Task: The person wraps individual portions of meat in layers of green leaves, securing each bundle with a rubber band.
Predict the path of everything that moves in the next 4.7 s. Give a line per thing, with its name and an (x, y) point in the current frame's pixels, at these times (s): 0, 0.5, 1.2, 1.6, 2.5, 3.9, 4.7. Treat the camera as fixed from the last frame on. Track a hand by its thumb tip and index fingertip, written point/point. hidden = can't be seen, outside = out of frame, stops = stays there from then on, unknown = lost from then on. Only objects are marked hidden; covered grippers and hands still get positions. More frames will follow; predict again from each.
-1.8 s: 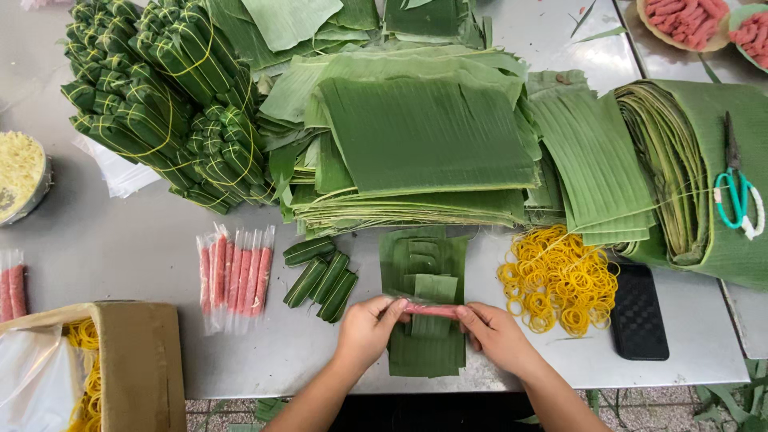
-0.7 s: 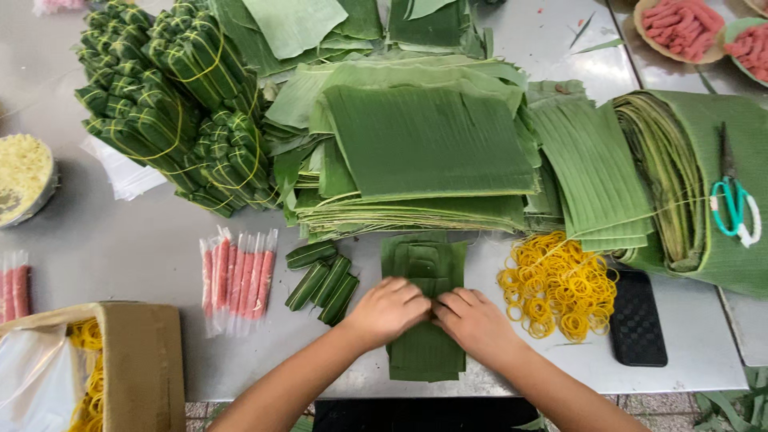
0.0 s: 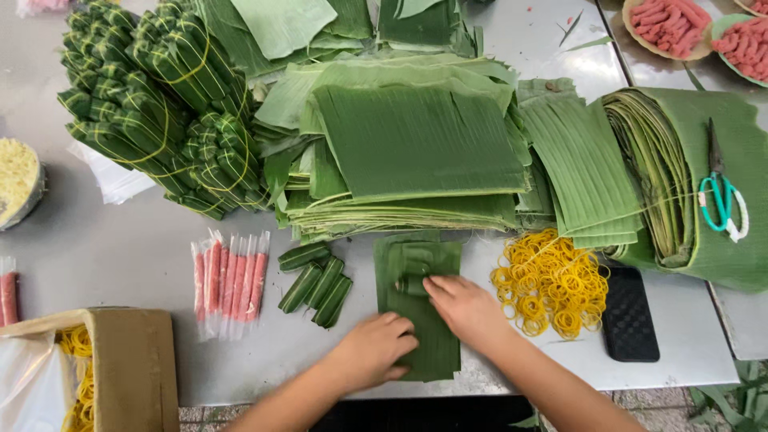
pink meat stick in plastic sleeve: hidden hidden (430, 323) (427, 331) (421, 325) (442, 276) (437, 322)
small banana leaf pieces: (415, 284) (416, 318) (425, 346) (425, 360) (419, 369) (432, 366) (437, 307)
left hand: (402, 376)/(411, 349) (410, 360)/(428, 339) (416, 337)/(417, 318) (408, 342)/(408, 325) (413, 322)/(402, 320) (399, 410)/(417, 387) (415, 312)/(419, 307)
right hand: (435, 305)/(428, 282) (441, 338)/(426, 313) (445, 338)/(430, 306) (446, 346)/(443, 327) (445, 340)/(434, 326) (462, 286)/(453, 297) (453, 316)/(445, 335)

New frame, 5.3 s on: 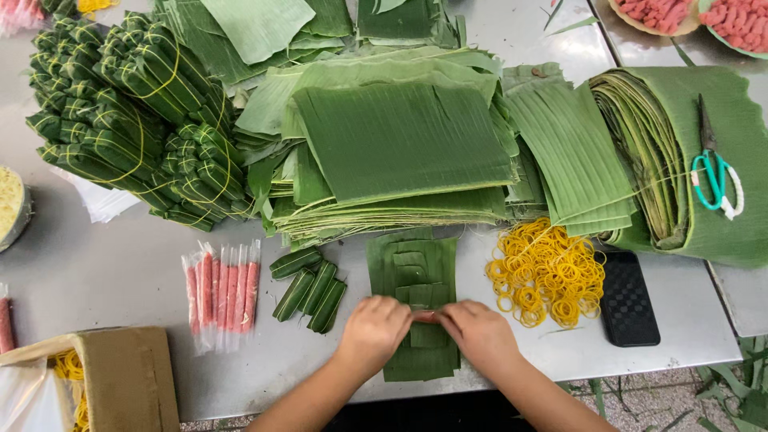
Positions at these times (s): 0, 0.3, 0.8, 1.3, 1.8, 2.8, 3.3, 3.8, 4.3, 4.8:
banana leaf wrapper: (420, 324) (420, 324) (420, 324) (420, 324) (422, 334) (416, 315) (421, 278) (407, 331) (407, 365) (399, 395)
left hand: (412, 317)/(406, 312) (419, 322)/(418, 312) (417, 307)/(411, 295) (399, 377)/(410, 349) (403, 347)/(415, 330) (416, 299)/(411, 287) (414, 281)/(410, 255) (422, 330)/(425, 306) (419, 360)/(410, 280) (408, 348)/(416, 295)
right hand: (439, 321)/(443, 313) (432, 324)/(430, 308) (433, 308)/(433, 292) (434, 316)/(427, 294) (451, 387)/(430, 310) (429, 315)/(427, 293) (431, 282)/(431, 254) (426, 314)/(415, 286) (422, 365)/(414, 300) (414, 366)/(403, 323)

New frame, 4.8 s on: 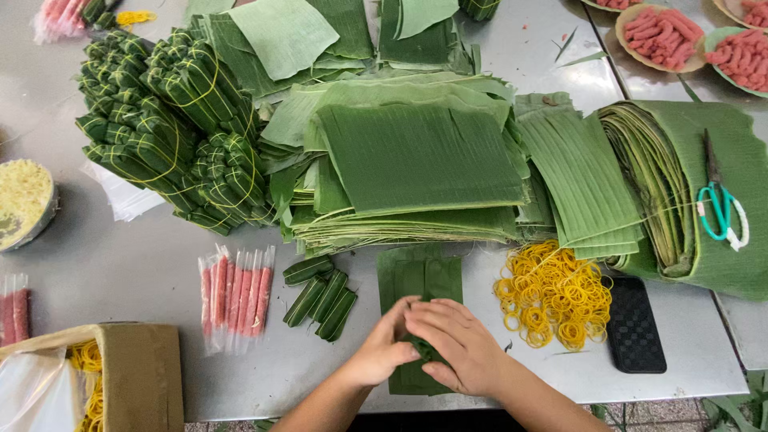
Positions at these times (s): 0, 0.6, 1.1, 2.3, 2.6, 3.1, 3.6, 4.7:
banana leaf wrapper: (422, 346) (431, 344) (449, 355) (439, 357) (445, 358) (436, 330) (351, 297) (408, 343)
yellow rubber band: hidden hidden hidden (574, 286) (576, 282) (460, 318) (436, 313) (406, 346)
left hand: (415, 350)/(423, 301) (433, 356)/(436, 309) (440, 394)/(456, 315) (446, 400)/(443, 316) (450, 404)/(448, 318) (420, 364)/(445, 301) (327, 323)/(363, 272) (432, 357)/(390, 324)
right hand: (421, 367)/(412, 324) (437, 362)/(429, 330) (467, 322)/(460, 320) (579, 293)/(580, 284) (584, 290)/(580, 280) (464, 331)/(463, 309) (558, 292)/(548, 305) (466, 316)/(437, 292)

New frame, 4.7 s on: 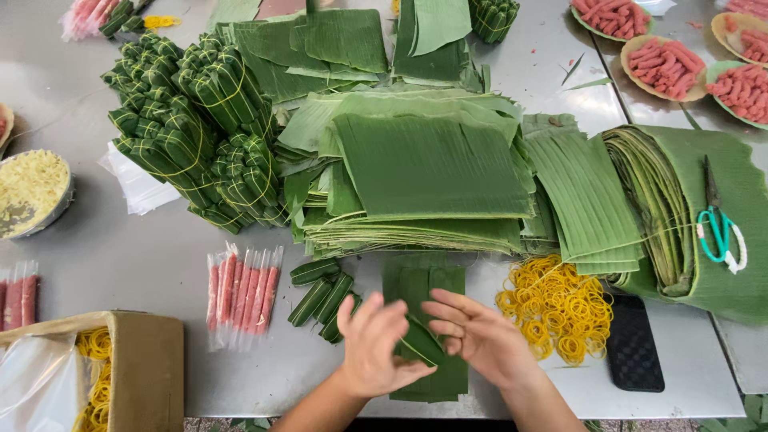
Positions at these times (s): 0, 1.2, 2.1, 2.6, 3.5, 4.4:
banana leaf wrapper: (416, 341) (333, 297) (311, 304) hidden hidden hidden
bunch of dark green banana leaf sheets: (432, 166) (432, 166) (402, 243) (409, 260) (375, 271) (377, 279)
left hand: (439, 356)/(403, 318) (327, 357)/(335, 300) (359, 266)/(374, 258) (363, 285)/(376, 274) (353, 294)/(356, 274) (336, 303)/(370, 278)
right hand: (473, 318)/(444, 295) (423, 221)/(427, 196) (440, 326)/(442, 311) (448, 299)/(443, 291) (399, 342)/(395, 314) (452, 338)/(456, 324)

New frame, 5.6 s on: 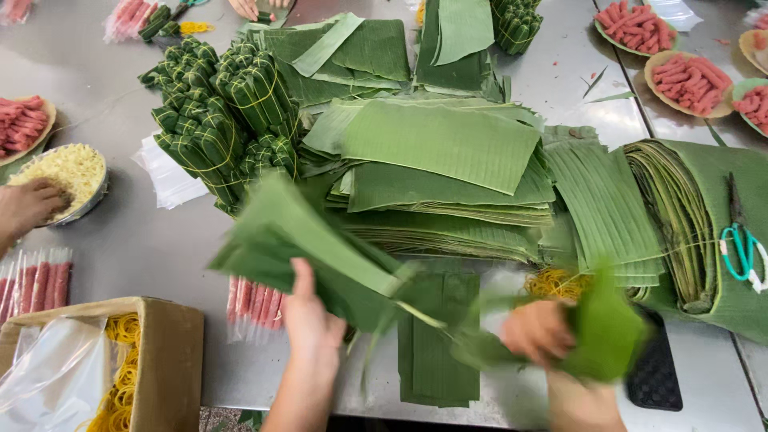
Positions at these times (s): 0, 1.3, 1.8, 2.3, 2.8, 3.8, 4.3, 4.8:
bunch of dark green banana leaf sheets: (314, 258) (357, 258) (330, 246) (424, 250) (401, 278) (421, 329) (445, 326) (437, 330)
left hand: (298, 261)/(311, 247) (328, 260)/(336, 247) (311, 258)/(320, 239) (387, 294)/(408, 282) (382, 320)/(388, 291) (399, 321)/(402, 314) (446, 366)/(448, 333) (416, 323)/(436, 324)
right hand: (595, 317)/(569, 343) (454, 358)/(479, 361) (578, 326)/(583, 295) (496, 291)/(487, 279) (500, 320)/(489, 304) (656, 334)/(628, 304) (442, 336)/(435, 315) (445, 415)/(420, 374)

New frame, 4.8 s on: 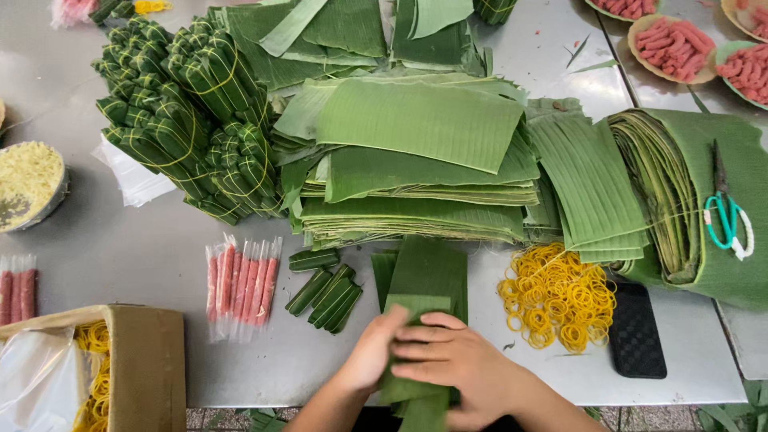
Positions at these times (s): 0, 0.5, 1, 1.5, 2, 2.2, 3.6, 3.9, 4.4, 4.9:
bunch of dark green banana leaf sheets: (426, 324) (428, 331) (430, 325) (420, 314) (427, 306) (427, 306) (432, 303) (433, 305) (435, 302) (432, 318)
pink meat stick in plastic sleeve: (269, 287) (269, 287) (269, 287) (269, 287) (278, 266) (286, 269) (433, 317) hidden hidden hidden
left hand: (405, 317)/(426, 317) (431, 392)/(426, 376) (411, 377)/(420, 365) (418, 415)/(427, 377) (279, 283)/(269, 278) (285, 287)/(272, 284) (434, 351)/(433, 325) (428, 315)/(426, 307) (427, 325)/(426, 313) (421, 373)/(424, 361)
right hand: (435, 414)/(408, 374) (435, 353)/(439, 346) (451, 320)/(438, 297) (428, 340)/(408, 320) (417, 353)/(407, 322) (411, 354)/(408, 321) (454, 348)/(447, 321) (446, 322)/(442, 307) (444, 311)/(439, 292) (446, 351)/(443, 325)

